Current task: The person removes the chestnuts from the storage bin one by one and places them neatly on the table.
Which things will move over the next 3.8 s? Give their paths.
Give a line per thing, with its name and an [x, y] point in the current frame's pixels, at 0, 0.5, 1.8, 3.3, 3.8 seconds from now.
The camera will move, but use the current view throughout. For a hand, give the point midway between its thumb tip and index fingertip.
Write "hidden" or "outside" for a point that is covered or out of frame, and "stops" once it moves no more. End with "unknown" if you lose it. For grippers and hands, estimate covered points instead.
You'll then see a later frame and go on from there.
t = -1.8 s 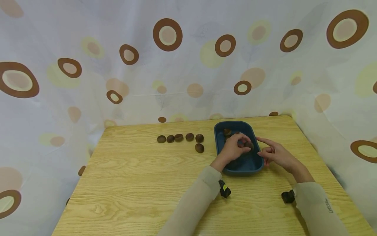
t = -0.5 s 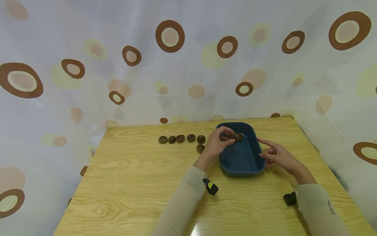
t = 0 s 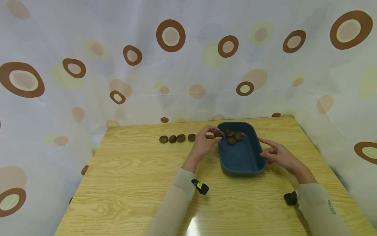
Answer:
brown chestnut: [219, 135] [204, 137] [191, 146] [192, 148] [192, 148]
left hand: [224, 134] [209, 134] [196, 143] stops

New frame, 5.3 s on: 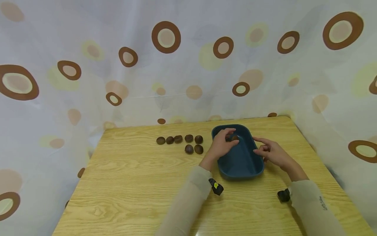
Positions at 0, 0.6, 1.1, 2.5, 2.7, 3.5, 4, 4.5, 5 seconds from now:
brown chestnut: hidden hidden [237, 150] [242, 137] [241, 136] [223, 135] [201, 135] [188, 138] [180, 141]
left hand: [239, 134] [240, 140] [242, 148] [245, 136] [244, 135] [226, 134] [206, 134] [194, 137] [187, 140]

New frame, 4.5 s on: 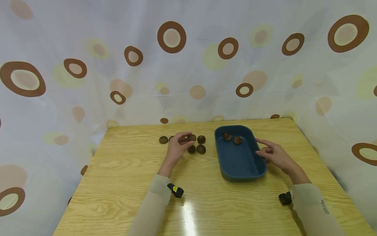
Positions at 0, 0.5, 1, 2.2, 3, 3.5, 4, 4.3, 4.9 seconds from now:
brown chestnut: [191, 138] [183, 141] [183, 144] [181, 148] stops
left hand: [197, 137] [190, 140] [189, 143] [187, 146] [188, 145] [199, 135] [229, 134] [240, 138] [244, 139]

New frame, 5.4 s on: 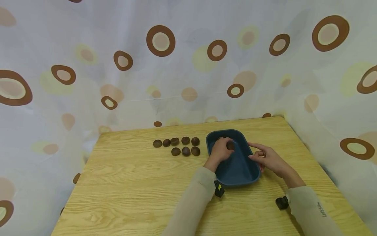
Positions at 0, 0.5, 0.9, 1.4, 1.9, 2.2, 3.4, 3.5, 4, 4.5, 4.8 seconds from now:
brown chestnut: [230, 145] [232, 150] [232, 151] [233, 150] [235, 144] [235, 141] [232, 136] [230, 136] [219, 136] [207, 136] [195, 135]
left hand: [236, 144] [236, 149] [238, 151] [239, 150] [241, 143] [241, 141] [237, 135] [236, 135] [224, 134] [212, 134] [201, 134]

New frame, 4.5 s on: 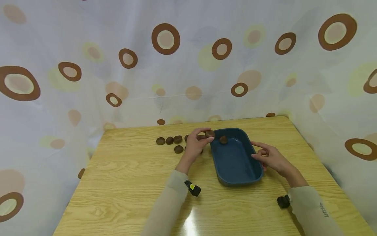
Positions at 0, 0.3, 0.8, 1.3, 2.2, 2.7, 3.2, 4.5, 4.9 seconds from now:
brown chestnut: [210, 134] [199, 134] [178, 136] [169, 140] [168, 148] [169, 149] [169, 150] hidden [169, 150]
left hand: [216, 133] [204, 132] [185, 135] [177, 138] [174, 145] [175, 146] [176, 147] [192, 138] [219, 134]

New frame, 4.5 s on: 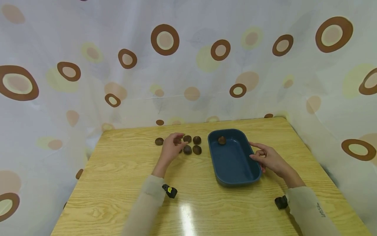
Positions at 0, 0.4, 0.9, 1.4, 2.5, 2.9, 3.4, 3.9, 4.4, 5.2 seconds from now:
brown chestnut: [221, 140] [221, 140] [221, 140] [229, 140] [237, 150] [236, 151] [236, 150] [237, 148] [236, 143] [235, 140]
left hand: [191, 138] [218, 135] [230, 132] [234, 138] [242, 150] [243, 152] [243, 152] [243, 149] [244, 143] [243, 139]

